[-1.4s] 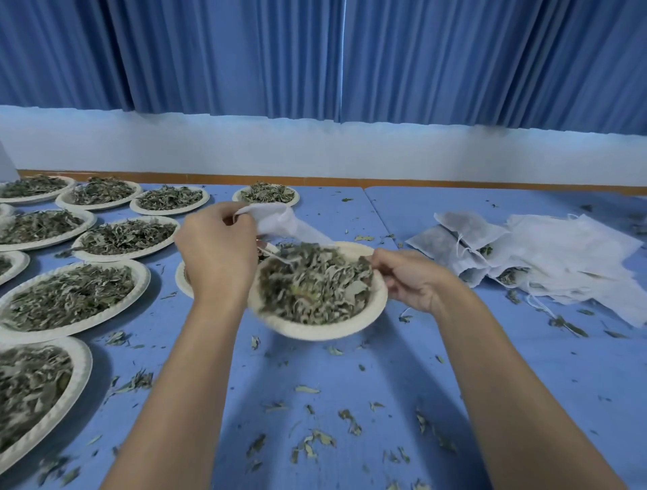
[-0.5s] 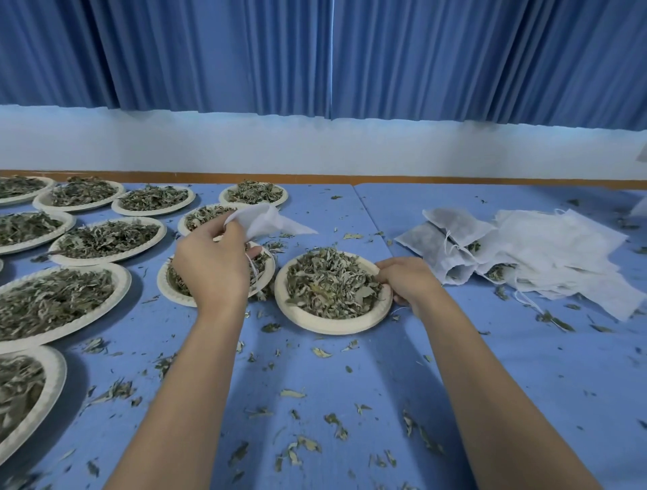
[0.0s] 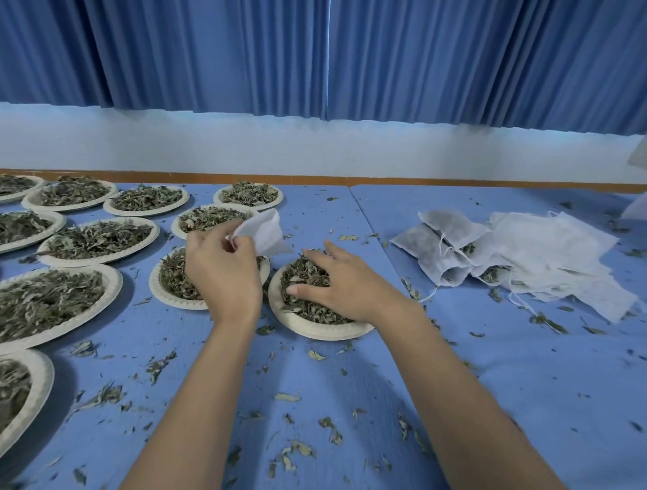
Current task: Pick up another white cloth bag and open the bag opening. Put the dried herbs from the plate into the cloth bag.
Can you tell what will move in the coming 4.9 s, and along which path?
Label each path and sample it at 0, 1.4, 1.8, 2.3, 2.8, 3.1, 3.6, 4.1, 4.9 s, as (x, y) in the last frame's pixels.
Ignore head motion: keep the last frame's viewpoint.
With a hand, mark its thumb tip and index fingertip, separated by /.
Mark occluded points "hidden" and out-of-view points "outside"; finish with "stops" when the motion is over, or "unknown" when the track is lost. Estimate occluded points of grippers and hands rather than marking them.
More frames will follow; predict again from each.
white cloth drawstring bag: (263, 232) (304, 247) (308, 245) (320, 236) (288, 226) (289, 229) (266, 235) (279, 222) (317, 235)
handful of dried herbs: hidden (339, 251) (341, 243) (333, 257) (332, 254) (343, 253) (321, 252) (322, 256) (319, 248)
left hand: (232, 239)/(237, 219) (292, 241)/(288, 239) (292, 236)/(291, 239) (313, 238)/(315, 237) (306, 253)/(321, 242) (329, 267)/(337, 252) (324, 263)/(319, 242) (311, 261)/(316, 248) (291, 243)/(305, 226)
right hand: (288, 286)/(302, 246) (339, 255)/(339, 244) (342, 246)/(341, 239) (333, 260)/(330, 252) (330, 254)/(322, 242) (341, 258)/(328, 247) (327, 257)/(326, 266) (344, 251)/(327, 251) (337, 239)/(332, 237)

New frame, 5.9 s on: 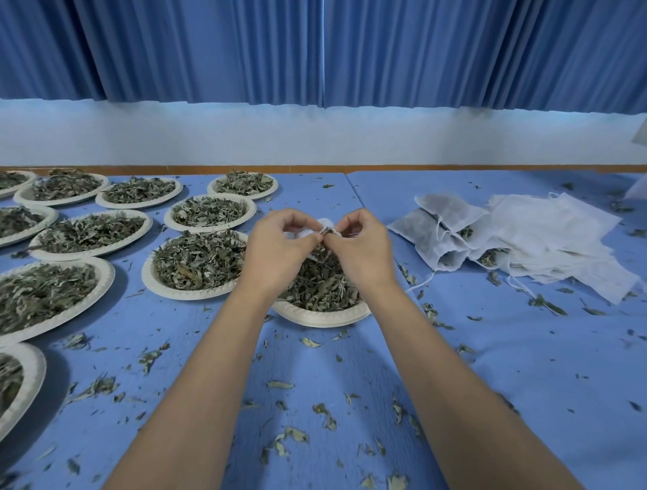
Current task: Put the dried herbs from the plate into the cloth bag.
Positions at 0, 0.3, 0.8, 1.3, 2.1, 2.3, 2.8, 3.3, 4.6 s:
white cloth drawstring bag: (318, 228) (304, 225) (314, 223) (308, 222) (296, 224) (290, 217) (289, 210) (291, 216) (289, 221)
handful of dried herbs: (317, 243) (306, 240) (314, 226) (305, 224) (292, 221) (284, 213) (283, 207) (286, 212) (284, 218)
left hand: (320, 232)/(320, 227) (281, 227)/(293, 210) (322, 235)/(313, 211) (294, 225)/(295, 214) (276, 207)/(280, 200) (265, 199)/(269, 191) (265, 194)/(268, 187) (266, 199)/(278, 192) (265, 205)/(279, 199)
right hand: (321, 229)/(337, 229) (308, 248)/(317, 227) (329, 223)/(331, 220) (325, 222)/(322, 218) (313, 268)/(305, 254) (321, 257)/(314, 250) (311, 252)/(309, 243) (282, 290)/(291, 235) (310, 276)/(312, 243)

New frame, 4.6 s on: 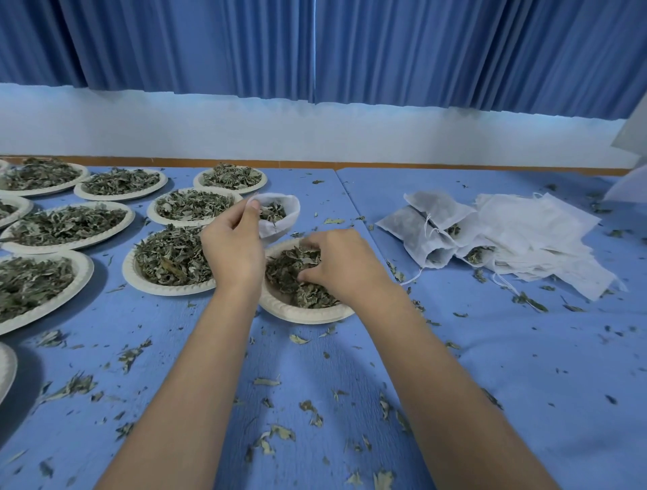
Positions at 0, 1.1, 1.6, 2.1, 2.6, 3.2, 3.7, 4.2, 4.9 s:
white cloth drawstring bag: (277, 215) (294, 218) (272, 209) (275, 204) (270, 213) (288, 212) (298, 221) (307, 222) (309, 226)
handful of dried herbs: (304, 260) (313, 238) (316, 245) (324, 251) (311, 249) (305, 248) (299, 244) (309, 240) (305, 234)
left hand: (253, 198)/(268, 193) (283, 214)/(282, 207) (305, 230)/(315, 228) (333, 263)/(323, 229) (313, 255)/(307, 240) (309, 257)/(306, 237) (278, 230)/(280, 229) (301, 225)/(297, 226) (312, 239)/(301, 222)
right hand: (298, 272)/(301, 239) (326, 244)/(318, 224) (323, 240)/(320, 228) (337, 247)/(343, 258) (325, 241)/(323, 235) (329, 234)/(318, 228) (312, 240)/(305, 241) (320, 228)/(316, 229) (326, 234)/(320, 232)

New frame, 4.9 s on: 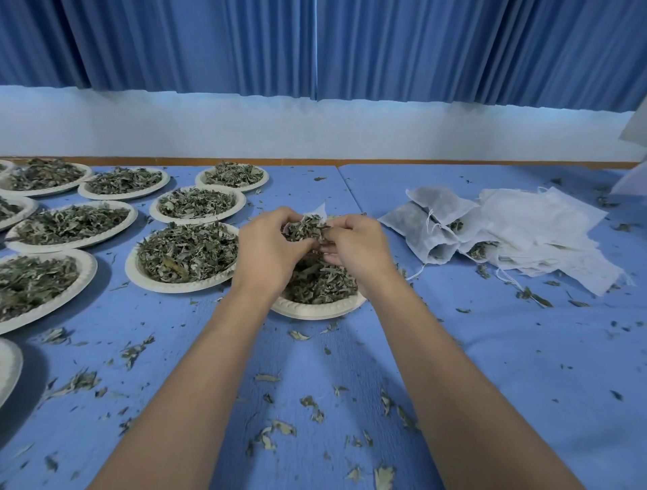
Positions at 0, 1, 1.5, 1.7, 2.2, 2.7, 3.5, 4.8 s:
white cloth drawstring bag: (309, 222) (309, 220) (310, 221) (310, 223) (302, 223) (310, 222) (298, 220) (287, 216)
handful of dried herbs: (305, 230) (312, 240) (306, 230) (307, 226) (297, 234) (309, 222) (299, 226) (287, 215)
left hand: (313, 236)/(301, 218) (309, 234)/(302, 230) (301, 226)/(298, 218) (300, 229)/(293, 209) (292, 220)/(283, 224) (312, 237)/(297, 214) (293, 234)/(283, 222) (267, 203)/(265, 204)
right hand: (327, 231)/(321, 228) (325, 230)/(318, 230) (324, 221)/(320, 222) (328, 218)/(324, 222) (316, 227)/(310, 228) (327, 217)/(325, 218) (309, 225)/(315, 223) (291, 297)/(300, 251)

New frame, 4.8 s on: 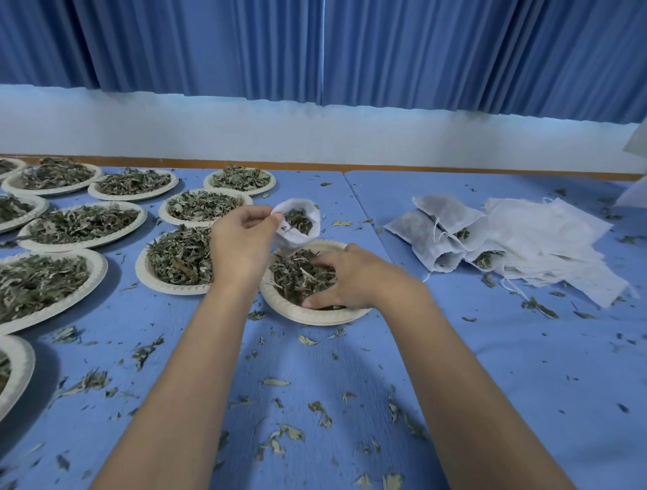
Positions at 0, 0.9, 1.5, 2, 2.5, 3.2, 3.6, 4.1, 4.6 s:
white cloth drawstring bag: (297, 221) (295, 211) (310, 224) (294, 229) (298, 235) (303, 232) (297, 233) (314, 226) (326, 226)
handful of dried herbs: hidden (331, 251) (329, 242) (333, 239) (314, 241) (315, 246) (309, 254) (322, 243) (326, 240)
left hand: (277, 208)/(276, 210) (273, 211)/(272, 209) (305, 234)/(309, 231) (348, 262)/(324, 238) (327, 239)/(302, 237) (323, 246)/(301, 239) (287, 247)/(284, 240) (311, 239)/(300, 231) (326, 230)/(314, 232)
right hand: (299, 302)/(308, 256) (317, 252)/(316, 239) (321, 238)/(319, 229) (333, 240)/(319, 242) (326, 232)/(322, 234) (328, 245)/(321, 233) (325, 249)/(323, 243) (335, 231)/(338, 227) (340, 236)/(342, 230)

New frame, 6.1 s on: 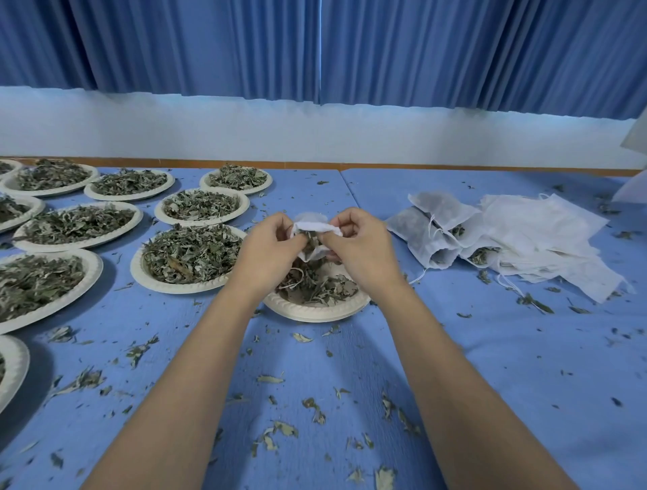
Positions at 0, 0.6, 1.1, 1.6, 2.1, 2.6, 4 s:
white cloth drawstring bag: (314, 232) (317, 240) (310, 230) (281, 224) (277, 215) (271, 217) (297, 224)
handful of dried herbs: (311, 240) (311, 245) (310, 238) (284, 228) (278, 209) (272, 209) (294, 223)
handful of dried herbs: hidden hidden hidden (299, 269) (299, 269) (284, 272) (317, 268)
left hand: (302, 236)/(294, 241) (312, 228)/(310, 199) (302, 223)/(302, 207) (266, 208)/(272, 218) (254, 204)/(262, 217) (246, 207)/(257, 215) (277, 217)/(279, 206)
right hand: (321, 234)/(328, 232) (318, 237)/(325, 234) (316, 237)/(323, 231) (312, 297)/(328, 275) (335, 236)/(339, 229) (267, 275)/(272, 249) (307, 264)/(301, 253)

